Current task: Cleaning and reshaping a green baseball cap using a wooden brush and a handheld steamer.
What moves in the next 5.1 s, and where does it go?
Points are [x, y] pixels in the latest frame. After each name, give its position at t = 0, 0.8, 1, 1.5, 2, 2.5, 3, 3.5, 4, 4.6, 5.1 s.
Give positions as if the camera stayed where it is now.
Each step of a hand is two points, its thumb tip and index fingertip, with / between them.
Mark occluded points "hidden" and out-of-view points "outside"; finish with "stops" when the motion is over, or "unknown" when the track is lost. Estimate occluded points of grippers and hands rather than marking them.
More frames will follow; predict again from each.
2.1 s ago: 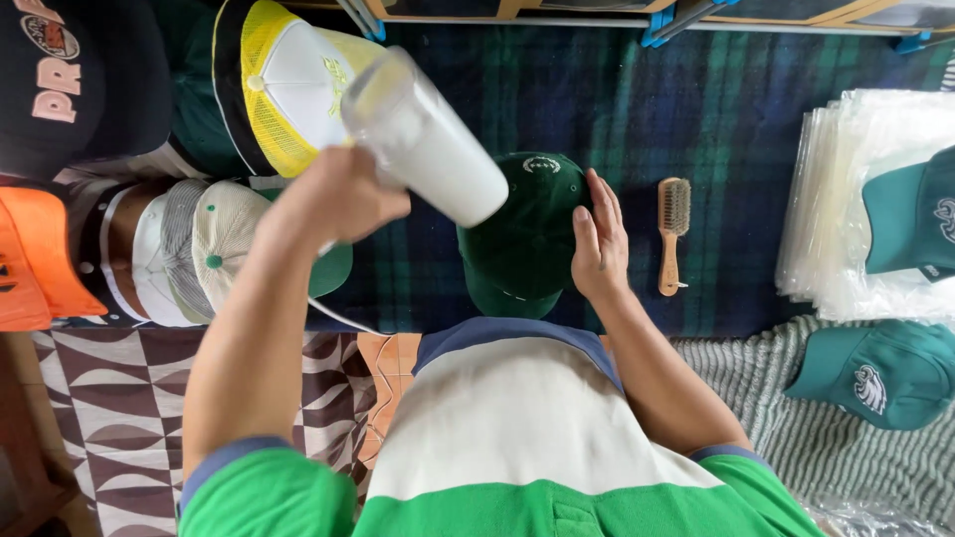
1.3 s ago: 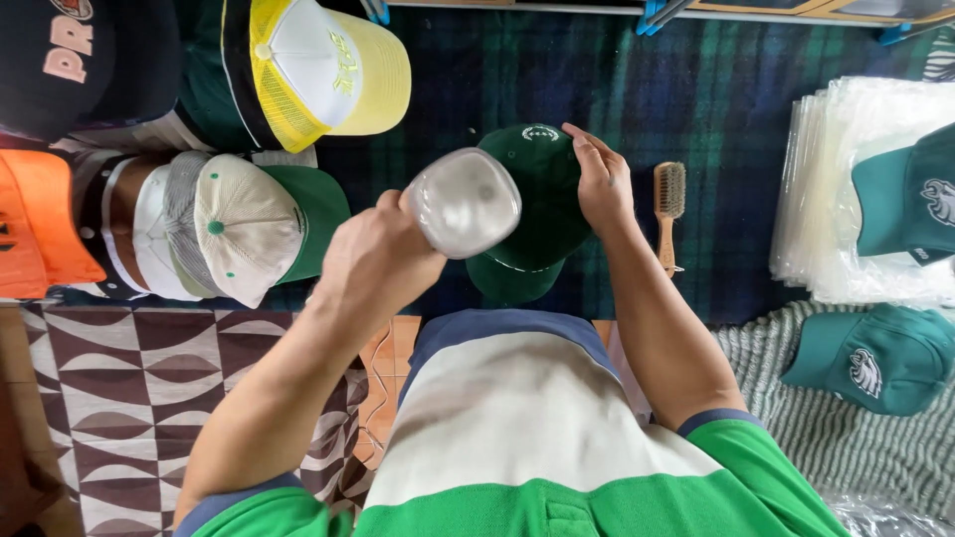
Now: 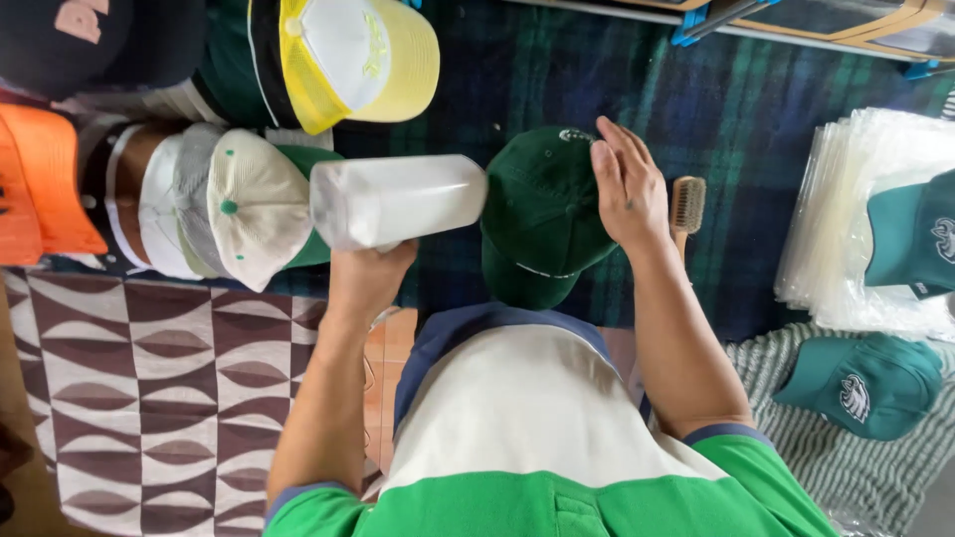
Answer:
white handheld steamer: [397, 203] [579, 164] [593, 159] [479, 176] [425, 197] [420, 177] [581, 160] [503, 186] [591, 147] [528, 210] [423, 218]
left hand: [414, 239]/[408, 252] [509, 209]/[501, 177] [510, 198]/[508, 171] [466, 236]/[450, 208] [437, 231]/[430, 234] [420, 218]/[410, 220] [504, 195]/[502, 161] [474, 224]/[460, 195] [507, 196]/[509, 163] [472, 236]/[462, 208] [431, 251]/[423, 251]
right hand: [599, 151]/[599, 125] [532, 257]/[609, 170] [533, 262]/[608, 168] [535, 263]/[609, 168] [538, 265]/[611, 172] [539, 265]/[610, 173] [541, 255]/[618, 172] [535, 263]/[620, 166] [543, 254]/[619, 174] [544, 238]/[607, 148] [544, 236]/[611, 146]

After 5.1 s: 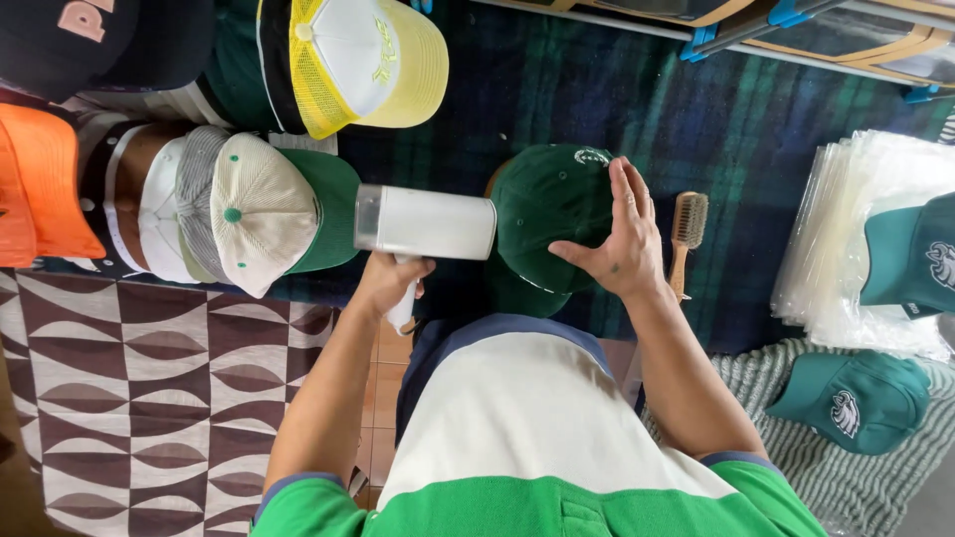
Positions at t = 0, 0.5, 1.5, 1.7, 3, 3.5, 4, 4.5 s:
white handheld steamer: [424, 225] [472, 101] [812, 241] [727, 246] [659, 129] [678, 231] [715, 174] [681, 210]
left hand: [431, 259]/[423, 258] [448, 156]/[438, 150] [548, 199]/[535, 163] [502, 191]/[503, 166] [574, 235]/[545, 182] [561, 202]/[553, 157] [559, 202]/[558, 159] [565, 193]/[557, 148]
right hand: [547, 248]/[618, 161] [549, 247]/[615, 161] [780, 294]/[782, 321] [728, 303]/[732, 308] [676, 194]/[684, 157] [704, 277]/[714, 271] [733, 209]/[705, 209] [686, 267]/[705, 261]

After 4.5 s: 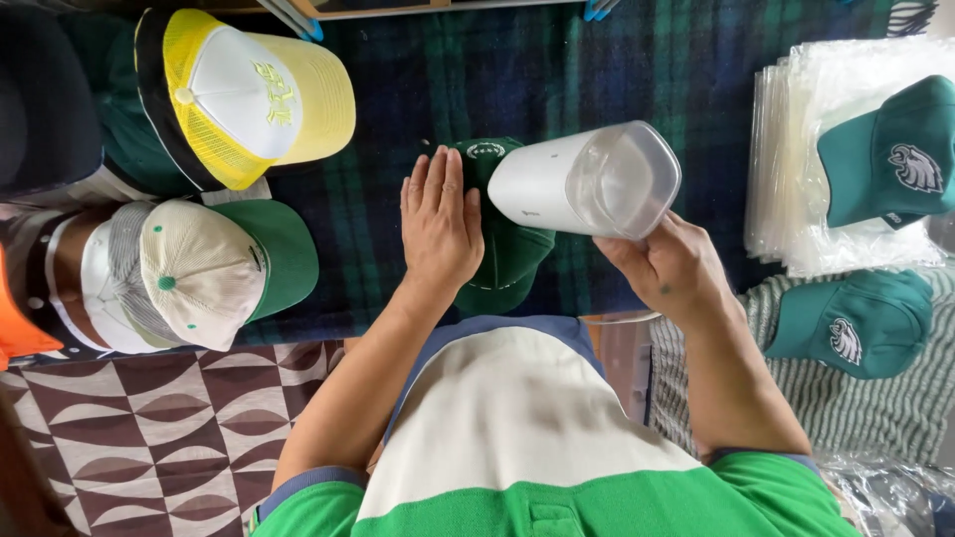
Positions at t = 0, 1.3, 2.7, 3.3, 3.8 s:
white handheld steamer: [585, 183] [592, 165] [591, 88] [626, 201] [600, 97]
right hand: [600, 240]/[623, 229] [619, 216]/[636, 218] [623, 113]/[614, 123] [644, 252]/[642, 255] [632, 125]/[619, 128]

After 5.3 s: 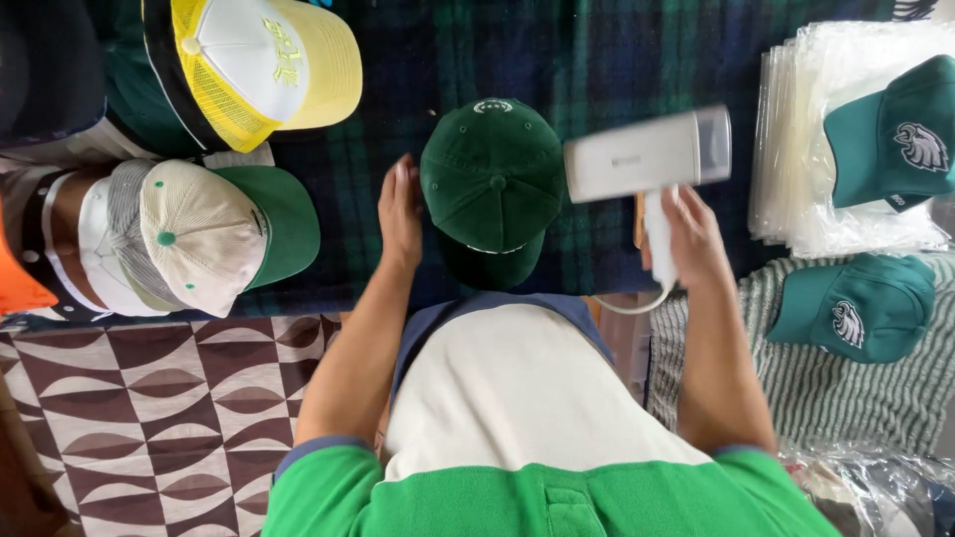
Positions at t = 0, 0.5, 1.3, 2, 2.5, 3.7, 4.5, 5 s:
white handheld steamer: [648, 157] [591, 204] [592, 265] [599, 249] [586, 252] [591, 198] [628, 195] [622, 134]
left hand: [403, 165]/[412, 154] [449, 243]/[449, 231] [450, 242]/[450, 229] [448, 242]/[449, 231] [448, 244]/[449, 232] [448, 244]/[448, 234] [458, 107]/[478, 100] [451, 108]/[477, 102]
right hand: [658, 185]/[645, 187] [594, 266]/[616, 258] [565, 271]/[570, 264] [584, 271]/[607, 265] [578, 275]/[612, 256] [581, 249]/[627, 214] [612, 224]/[615, 221] [617, 170]/[615, 176]

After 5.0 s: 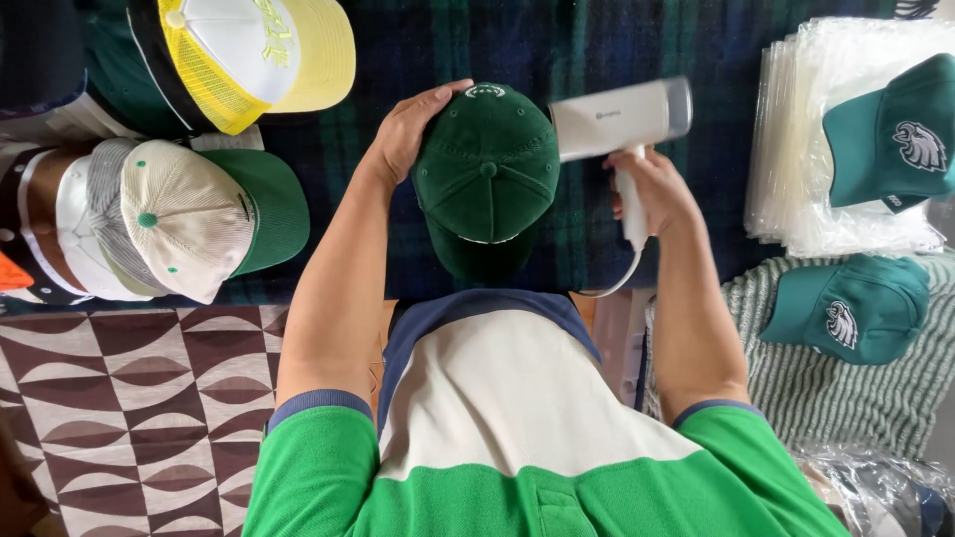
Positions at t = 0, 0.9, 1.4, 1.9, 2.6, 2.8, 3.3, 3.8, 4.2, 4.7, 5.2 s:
white handheld steamer: [621, 122] [405, 232] [458, 223] [419, 284] [472, 223] [434, 247] [417, 281] [464, 236] [416, 283] [374, 154] [345, 172]
left hand: [446, 87]/[473, 83] [412, 295]/[385, 241] [443, 274]/[436, 224] [431, 283]/[416, 242] [440, 266]/[433, 240] [411, 282]/[411, 248] [418, 293]/[407, 284] [438, 281]/[419, 259] [442, 288]/[418, 256] [390, 219]/[374, 202] [361, 210]/[362, 219]
right hand: [615, 159]/[613, 166] [505, 122]/[495, 93] [480, 110]/[469, 80] stops

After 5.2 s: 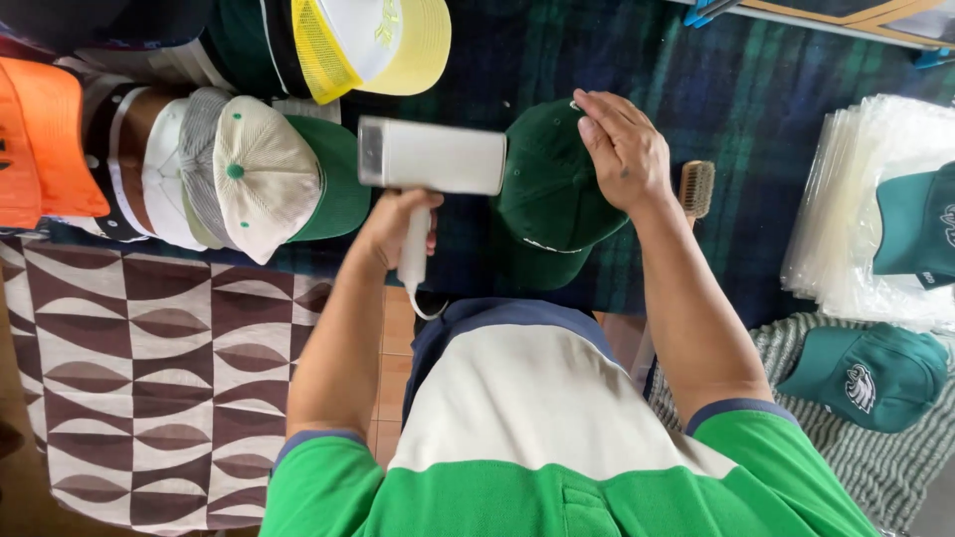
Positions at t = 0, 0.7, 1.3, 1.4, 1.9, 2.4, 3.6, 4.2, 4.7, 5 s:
white handheld steamer: [430, 160] [528, 105] [606, 86] [601, 100] [467, 59] [428, 152] [451, 84] [607, 22] [438, 109] [542, 118]
left hand: [438, 199]/[434, 208] [509, 168]/[481, 139] [550, 149]/[524, 109] [543, 150]/[517, 120] [455, 105]/[434, 112] [433, 188]/[426, 191] [438, 128]/[431, 119] [576, 73]/[535, 68] [431, 149]/[420, 139] [524, 174]/[501, 140]
right hand: [585, 122]/[578, 94] [608, 142]/[617, 104] [607, 148]/[608, 119] [609, 151]/[605, 124] [609, 132]/[605, 103] [610, 134]/[608, 101] [631, 124]/[618, 103] [630, 140]/[616, 123] [625, 134]/[617, 109] [627, 134]/[621, 110]

